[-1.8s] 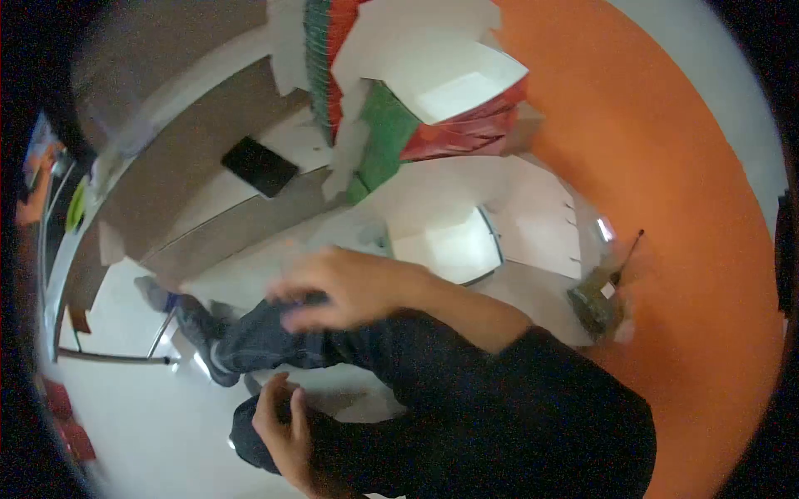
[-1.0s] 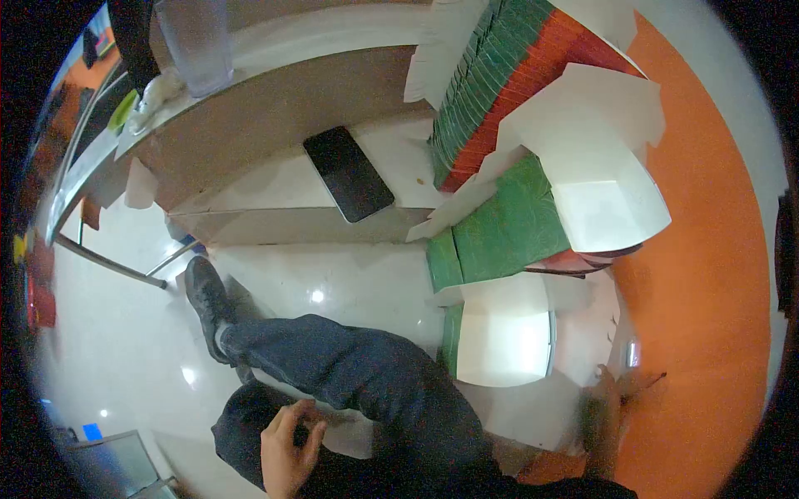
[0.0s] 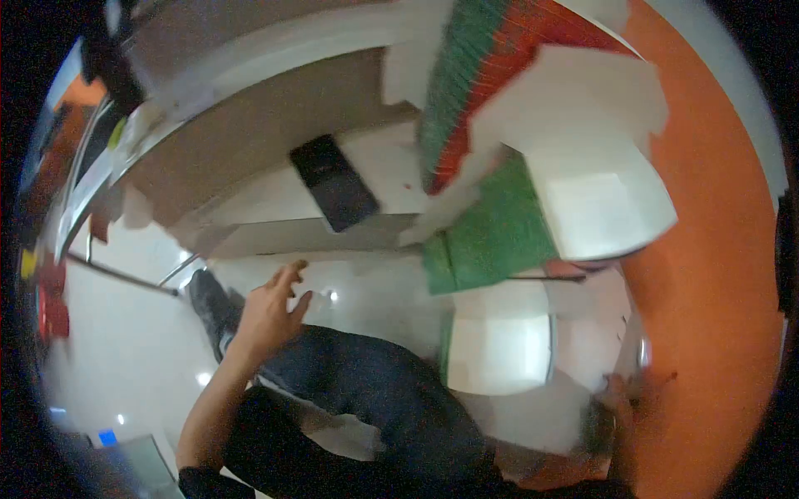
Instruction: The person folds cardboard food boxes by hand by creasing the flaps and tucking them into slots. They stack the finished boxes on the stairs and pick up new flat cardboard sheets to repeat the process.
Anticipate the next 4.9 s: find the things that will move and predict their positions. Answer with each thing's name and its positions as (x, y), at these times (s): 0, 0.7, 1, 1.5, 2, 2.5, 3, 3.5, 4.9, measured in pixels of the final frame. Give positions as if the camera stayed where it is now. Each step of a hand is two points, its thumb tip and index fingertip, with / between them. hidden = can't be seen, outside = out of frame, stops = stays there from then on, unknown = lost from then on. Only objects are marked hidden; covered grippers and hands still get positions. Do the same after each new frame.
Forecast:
left hand: (304, 296)/(299, 265) (273, 296)/(274, 269) (269, 300)/(271, 277) (271, 295)/(272, 273) (269, 296)/(271, 274) (274, 298)/(277, 277) (271, 317)/(277, 288) (292, 323)/(284, 301) (291, 315)/(285, 293)
right hand: (599, 397)/(608, 377) (594, 397)/(602, 377) (593, 400)/(603, 379) (592, 397)/(601, 376) (592, 399)/(599, 380) (593, 404)/(599, 384) (597, 397)/(608, 372) (580, 246)/(589, 222) (583, 224)/(590, 208)

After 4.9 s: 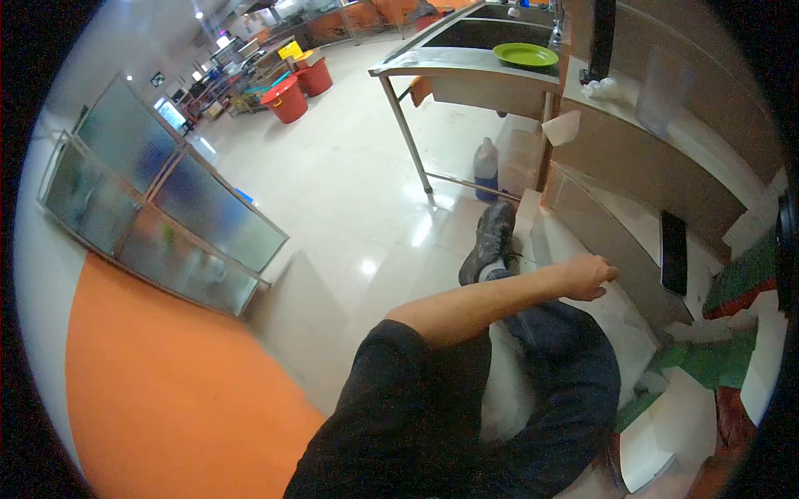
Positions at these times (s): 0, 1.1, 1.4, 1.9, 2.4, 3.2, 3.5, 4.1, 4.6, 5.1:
red and green cardboard box blanks with white inside: hidden hidden hidden (496, 481) (500, 421) (506, 414) (506, 417) (511, 399) (510, 395) (509, 392)
left hand: (602, 295)/(609, 280) (571, 294)/(579, 278) (647, 462)/(708, 432) (351, 498)/outside (396, 482)/(407, 466) (407, 455)/(406, 437) (439, 405)/(452, 384) (447, 399)/(462, 382) (446, 400)/(464, 384) (457, 394)/(440, 360)

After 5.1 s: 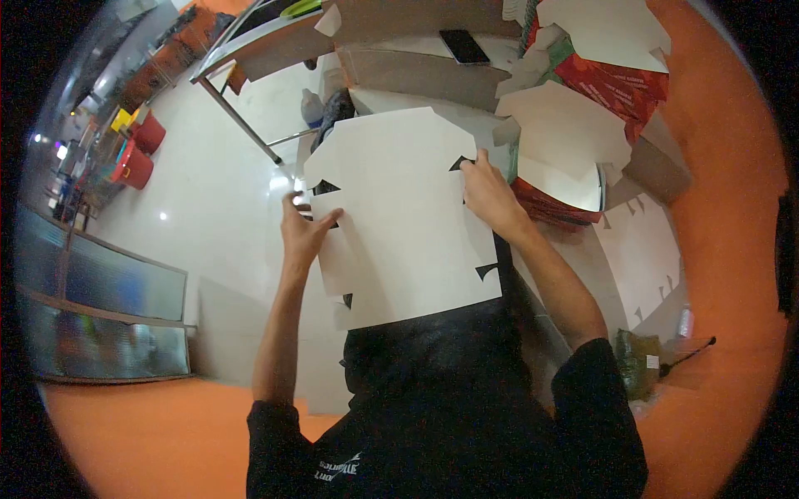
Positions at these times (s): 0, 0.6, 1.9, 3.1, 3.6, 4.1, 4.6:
red and green cardboard box blanks with white inside: (399, 215) (405, 212) (405, 213) (402, 212) (401, 203) stops
left hand: (334, 210)/(306, 195) (344, 205)/(339, 188) (357, 329)/(350, 301) (379, 310)/(382, 296) (374, 262)/(384, 250) (396, 275)/(391, 238) (402, 278)/(393, 238)
right hand: (473, 185)/(470, 175) (477, 183)/(476, 176) (487, 312)/(476, 289) (456, 292)/(444, 284) (451, 254)/(435, 248) (449, 250)/(431, 236) (418, 259)/(418, 224)

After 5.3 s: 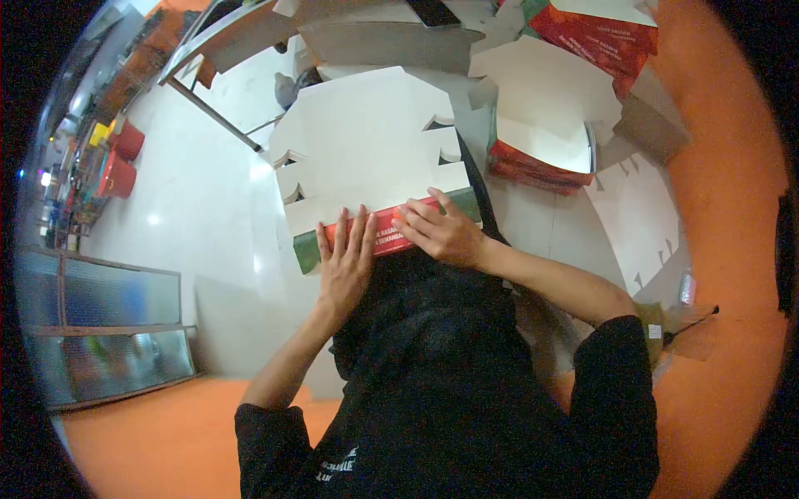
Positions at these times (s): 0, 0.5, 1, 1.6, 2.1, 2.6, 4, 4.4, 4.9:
red and green cardboard box blanks with white inside: (371, 168) (370, 166) (371, 171) (377, 227) (365, 163) (377, 202) stops
left hand: (366, 252)/(370, 216) (357, 244)/(360, 216) (357, 264)/(360, 227) (352, 321)/(351, 321) (319, 232)/(316, 226) (294, 236)/(270, 218) (298, 215)/(296, 189) stops
right hand: (415, 236)/(402, 220) (412, 230)/(406, 211) (422, 245)/(406, 222) (432, 307)/(426, 301) (432, 241)/(402, 217) (428, 288)/(417, 278) (455, 265)/(457, 220) (389, 296)/(379, 275) (390, 289)/(377, 268)

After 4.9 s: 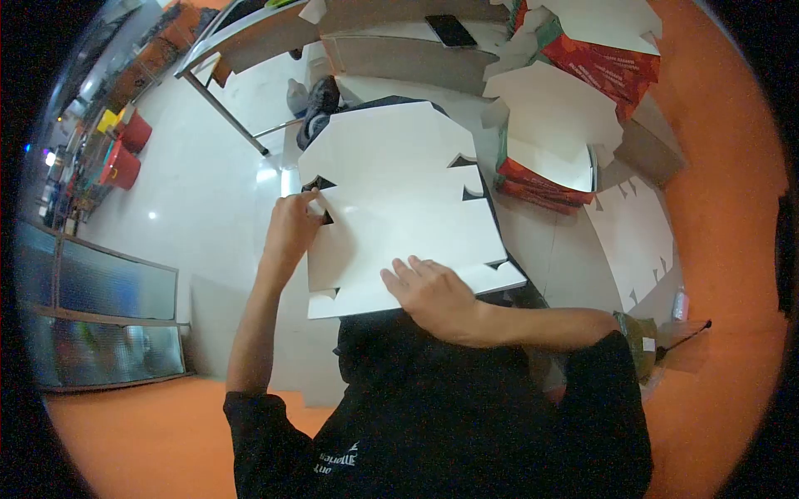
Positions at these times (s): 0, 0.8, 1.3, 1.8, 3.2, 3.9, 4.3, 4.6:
red and green cardboard box blanks with white inside: (399, 210) (395, 191) (390, 185) (380, 191) (394, 169) (396, 165) (398, 134) (378, 112)
left hand: (317, 215)/(316, 194) (363, 208)/(355, 187) (363, 215)/(366, 199) (361, 178)/(364, 179) (368, 233)/(380, 212) (364, 217)/(369, 188) (351, 163)/(358, 150) (336, 125)/(327, 120)
right hand: (406, 291)/(393, 271) (414, 255)/(400, 255) (392, 231)/(394, 231) (396, 161)/(377, 164) (433, 216)/(422, 196) (431, 217)/(422, 196) (443, 153)/(431, 139) (437, 94)/(434, 90)

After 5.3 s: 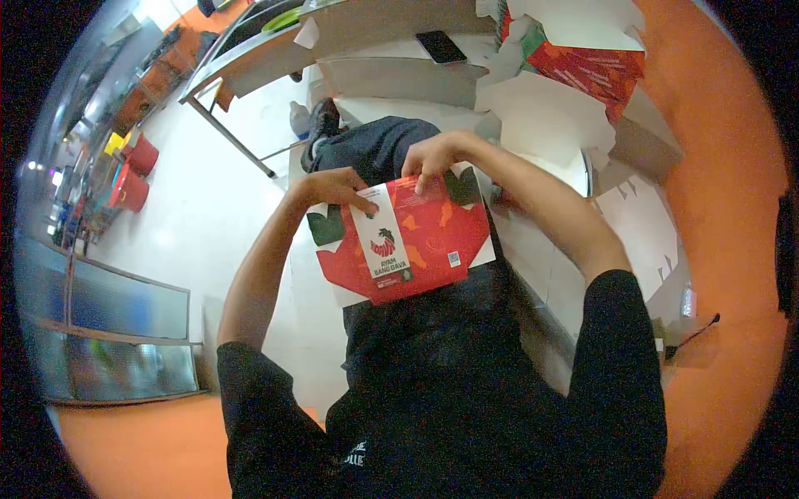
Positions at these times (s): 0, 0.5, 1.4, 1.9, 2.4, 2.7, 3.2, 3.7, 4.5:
red and green cardboard box blanks with white inside: (402, 237) (400, 235) (387, 192) (390, 193) (393, 195) (383, 187) (379, 180) (387, 184) (395, 212)
left hand: (373, 215)/(364, 208) (361, 200)/(359, 195) (339, 240)/(310, 215) (339, 239)/(312, 215) (348, 282)/(328, 226) (344, 277)/(323, 224) (340, 273)/(332, 210) (336, 269)/(335, 214) (339, 292)/(341, 238)
right hand: (420, 194)/(407, 188) (442, 272)/(425, 246) (389, 90)/(386, 68) (473, 233)/(458, 169) (484, 233)/(463, 169) (482, 224)/(460, 166) (482, 228)/(449, 169) (477, 234)/(442, 175) (484, 263)/(450, 209)

